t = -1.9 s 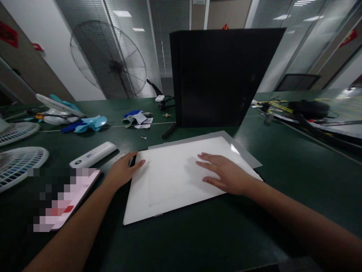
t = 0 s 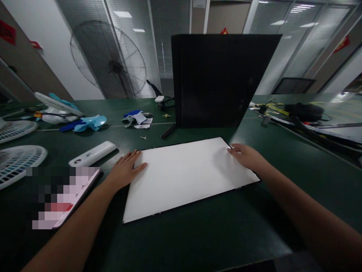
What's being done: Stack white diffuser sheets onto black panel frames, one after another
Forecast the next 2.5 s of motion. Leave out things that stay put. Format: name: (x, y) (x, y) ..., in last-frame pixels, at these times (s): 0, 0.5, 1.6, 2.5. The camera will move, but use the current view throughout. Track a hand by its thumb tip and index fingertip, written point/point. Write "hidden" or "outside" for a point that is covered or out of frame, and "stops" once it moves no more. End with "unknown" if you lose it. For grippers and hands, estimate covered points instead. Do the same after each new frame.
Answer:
black panel frame: (188, 178) (190, 176) (203, 189) (239, 237)
glossy opaque white sheet: (187, 176) (190, 173) (195, 178) (238, 233)
translucent diffuser sheet: (187, 176) (188, 173) (194, 174) (225, 210)
left hand: (145, 163)/(140, 152) (144, 163)/(140, 153) (165, 230)/(177, 208) outside
right hand: (228, 150)/(229, 150) (242, 140)/(239, 136) (257, 168)/(249, 160) outside

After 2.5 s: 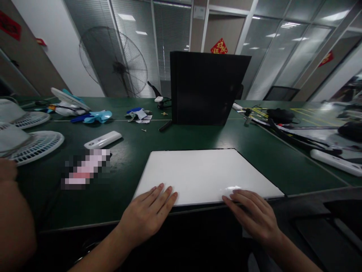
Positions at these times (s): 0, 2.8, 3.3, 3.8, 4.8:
black panel frame: (201, 176) (264, 137) (227, 157) (182, 182) (180, 161)
glossy opaque white sheet: (201, 175) hidden hidden (223, 158) (230, 140)
translucent diffuser sheet: (201, 175) (255, 144) stops
left hand: (164, 204)/(176, 196) (152, 148)/(154, 141) (152, 147)/(154, 142) (151, 144)/(152, 148) (155, 156)/(156, 146)
right hand: (235, 205)/(222, 198) (294, 133)/(292, 128) unknown

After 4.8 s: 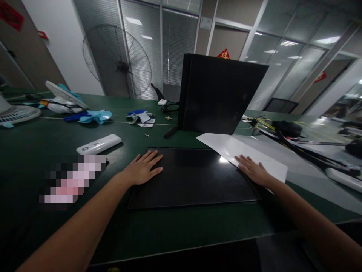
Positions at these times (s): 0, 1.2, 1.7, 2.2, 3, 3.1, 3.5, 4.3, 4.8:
black panel frame: (189, 176) (175, 170) stops
glossy opaque white sheet: (246, 154) (263, 159) (274, 161) (281, 161) (287, 160) stops
translucent diffuser sheet: (300, 168) hidden hidden hidden hidden hidden hidden (269, 160) (222, 169)
translucent diffuser sheet: (297, 174) hidden hidden hidden (206, 161) (194, 165) (176, 166) stops
left hand: (161, 169)/(161, 156) (144, 162)/(143, 153) unknown
right hand: (239, 166)/(235, 159) (232, 158)/(233, 158) (229, 159)/(242, 153) (238, 157)/(248, 155) (166, 202)/(171, 176) (170, 194)/(171, 171) (194, 167)/(195, 157) (244, 153)/(249, 150) (206, 175)/(200, 158)

